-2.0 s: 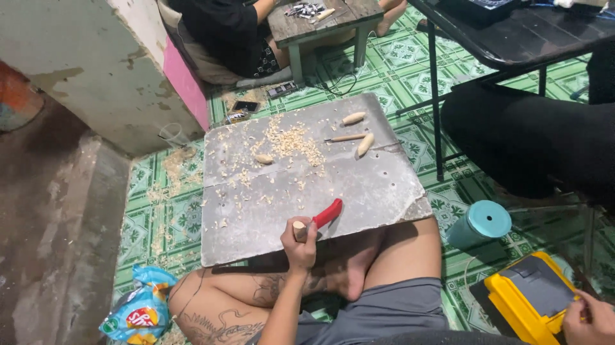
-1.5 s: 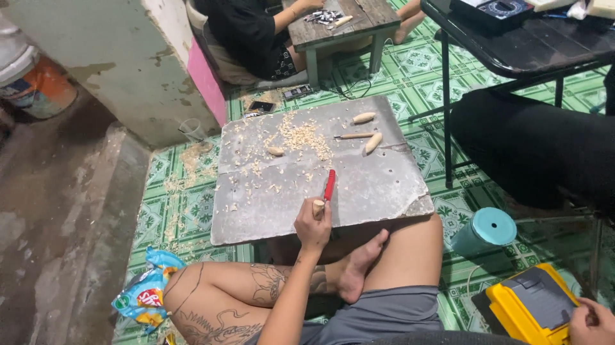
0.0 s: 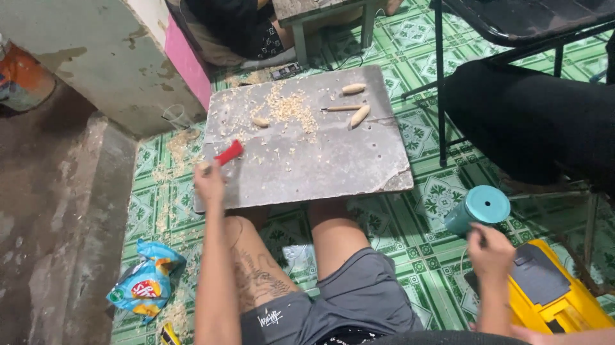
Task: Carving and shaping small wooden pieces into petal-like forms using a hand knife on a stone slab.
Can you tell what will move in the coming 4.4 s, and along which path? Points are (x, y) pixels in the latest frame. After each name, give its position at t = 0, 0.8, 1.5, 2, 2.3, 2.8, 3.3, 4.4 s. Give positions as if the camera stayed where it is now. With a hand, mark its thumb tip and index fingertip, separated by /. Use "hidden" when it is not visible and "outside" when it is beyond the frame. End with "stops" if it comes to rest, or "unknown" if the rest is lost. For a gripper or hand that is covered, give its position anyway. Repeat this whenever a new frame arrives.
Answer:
red utility knife: (225, 156) (206, 208) (216, 251) (204, 261) (198, 285) (188, 245) (300, 135) (309, 150)
partly carved wooden piece: (205, 169) (180, 229) (187, 275) (179, 286) (173, 317) (158, 262) (288, 136) (301, 145)
gray stone slab table: (303, 137) (320, 178) (334, 205) (329, 223) (329, 244) stops
left hand: (214, 161)/(212, 165) (193, 221)/(190, 221) (200, 265)/(196, 270) (186, 276)/(183, 278) (175, 304)/(171, 304) (158, 245)/(155, 252) (307, 134)/(304, 131) (312, 150)/(309, 149)
right hand: (477, 232)/(472, 223) (434, 225)/(431, 216) (521, 262)/(506, 244) (462, 266)/(458, 238) (496, 297)/(484, 277) (540, 267)/(532, 257) (547, 266)/(541, 258) (443, 239)/(435, 226)

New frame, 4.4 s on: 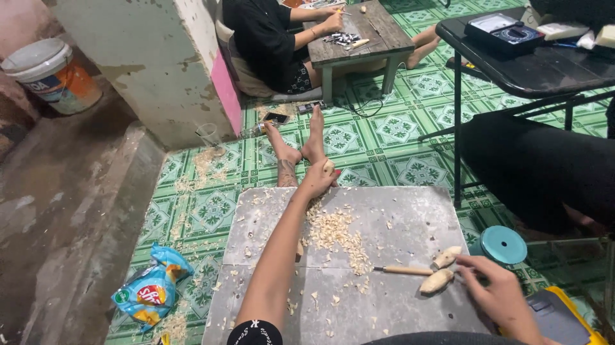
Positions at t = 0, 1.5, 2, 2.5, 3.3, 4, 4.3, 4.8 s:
red utility knife: (334, 173) (463, 230) (465, 230) (465, 233) (442, 237) (414, 246) (403, 253) (392, 260)
partly carved wooden piece: (328, 168) (349, 251) (348, 248) (347, 249) (347, 247) (352, 250) (352, 251) (353, 255)
left hand: (337, 174)/(334, 173) (366, 257)/(359, 257) (362, 254)/(356, 254) (361, 257)/(356, 251) (362, 256)/(356, 249) (367, 258)/(361, 254) (368, 260)/(363, 256) (372, 269)/(368, 261)
right hand: (461, 271)/(453, 257) (449, 248)/(462, 233) (450, 246)/(462, 229) (449, 247)/(461, 233) (432, 255)/(440, 236) (410, 265)/(413, 241) (401, 271)/(403, 243) (391, 280)/(389, 248)

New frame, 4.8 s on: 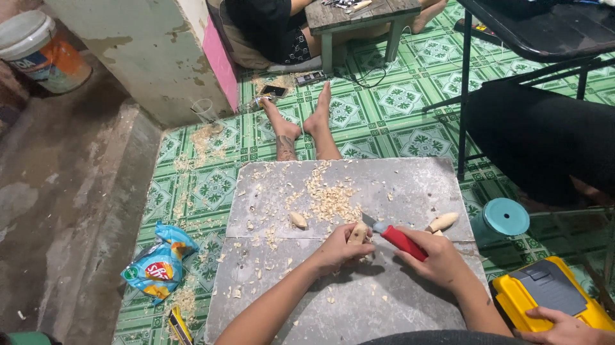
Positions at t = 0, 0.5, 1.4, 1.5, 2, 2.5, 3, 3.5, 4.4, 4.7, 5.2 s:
red utility knife: (397, 239) (390, 246) (391, 246) (391, 246) (388, 242) (397, 232) (389, 244) (389, 248) (388, 243) (391, 240) (389, 250)
partly carved wooden piece: (357, 235) (360, 234) (358, 232) (358, 231) (354, 228) (342, 222) (351, 227) (357, 232) (352, 229) (349, 226) (356, 233)
left hand: (376, 249)/(372, 240) (376, 249)/(372, 243) (377, 244)/(372, 233) (380, 252)/(361, 248) (377, 243)/(359, 243) (366, 227)/(347, 234) (375, 244)/(363, 235) (376, 256)/(360, 248) (378, 243)/(358, 241) (374, 236)/(357, 234) (377, 251)/(366, 240)
right hand: (396, 258)/(394, 226) (392, 262)/(384, 234) (391, 261)/(384, 233) (390, 257)/(383, 234) (391, 255)/(386, 233) (397, 245)/(398, 222) (388, 259)/(384, 234) (388, 259)/(383, 237) (390, 255)/(386, 233) (390, 253)/(388, 229) (387, 262)/(383, 239)

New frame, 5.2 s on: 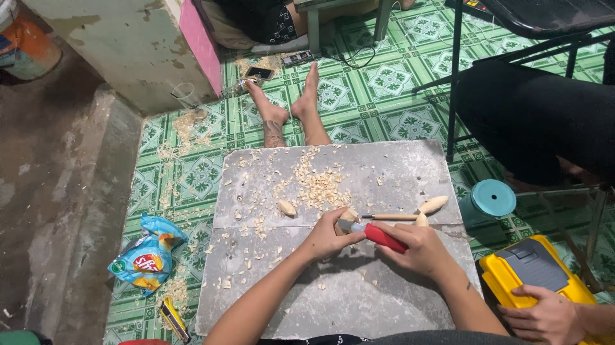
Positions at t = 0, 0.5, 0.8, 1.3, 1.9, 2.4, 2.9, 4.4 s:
red utility knife: (379, 236) (377, 234) (376, 229) (385, 223) (379, 236) (379, 231) (379, 228) (427, 206)
partly carved wooden piece: (346, 220) (344, 218) (342, 215) (337, 212) (345, 220) (344, 214) (338, 211) (348, 218)
left hand: (367, 237)/(356, 227) (370, 235)/(346, 229) (368, 230)/(346, 227) (363, 223)/(340, 219) (369, 237)/(343, 230) (369, 230)/(340, 227) (366, 226)/(344, 222) (365, 228)/(355, 227)
right hand: (377, 248)/(373, 226) (381, 245)/(376, 223) (379, 242)/(375, 221) (381, 234)/(382, 210) (380, 246)/(375, 225) (379, 242)/(375, 221) (379, 239)/(378, 217) (418, 218)/(418, 196)

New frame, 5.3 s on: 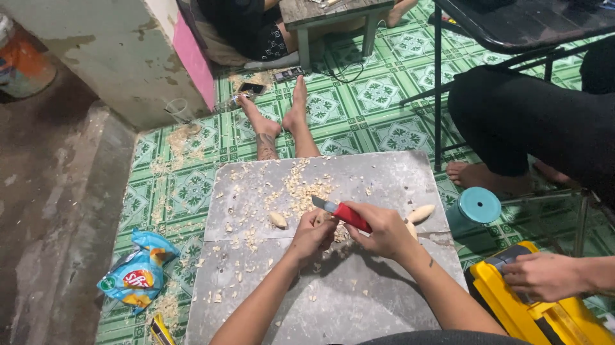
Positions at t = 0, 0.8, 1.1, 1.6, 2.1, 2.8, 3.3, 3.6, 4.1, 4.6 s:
red utility knife: (346, 214) (372, 205) (440, 197) (578, 265) outside outside (550, 221) (544, 204) (551, 201) (505, 228)
partly carved wooden piece: (322, 218) (321, 217) (328, 222) (332, 223) (335, 224) (334, 226) (327, 219) stops
left hand: (336, 222)/(331, 229) (332, 223)/(336, 209) (340, 227)/(342, 219) (344, 228)/(345, 224) (347, 232)/(349, 228) (345, 233)/(348, 230) (339, 227)/(341, 225) stops
right hand: (347, 224)/(343, 206) (373, 223)/(368, 200) (432, 209)/(438, 189) (578, 257)/(586, 254) outside outside (562, 203)/(550, 195) (555, 188)/(542, 180) (559, 187)/(546, 178) (501, 215)/(491, 207)

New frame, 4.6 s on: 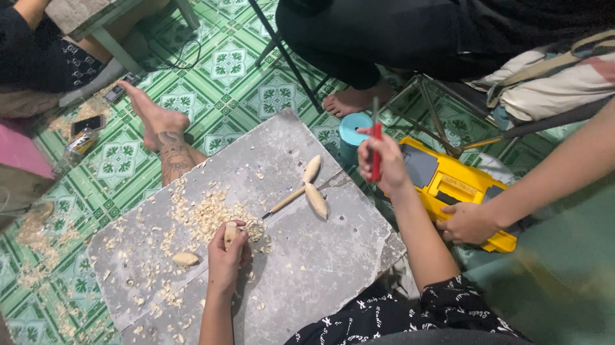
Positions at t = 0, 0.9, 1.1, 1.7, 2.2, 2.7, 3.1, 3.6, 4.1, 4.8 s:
red utility knife: (375, 147) (291, 248) (291, 248) (287, 240) (281, 233) (269, 240) (244, 238) (246, 228) (253, 227) (256, 227)
partly carved wooden piece: (231, 233) (262, 245) (261, 246) (252, 240) (249, 234) (245, 238) (218, 239) (218, 234) stops
left hand: (246, 232)/(248, 229) (290, 259)/(276, 248) (286, 258)/(270, 254) (286, 249)/(262, 252) (282, 240)/(252, 229) (275, 247)/(259, 242) (255, 238)/(234, 244) (251, 231)/(231, 239) stops
right hand: (367, 138)/(357, 134) (295, 257)/(279, 236) (293, 256)/(276, 236) (290, 248)/(276, 228) (282, 246)/(272, 224) (274, 252)/(256, 230) (250, 245)/(232, 227) (255, 238)/(235, 215) (258, 239)/(242, 218) (262, 237)/(244, 218)

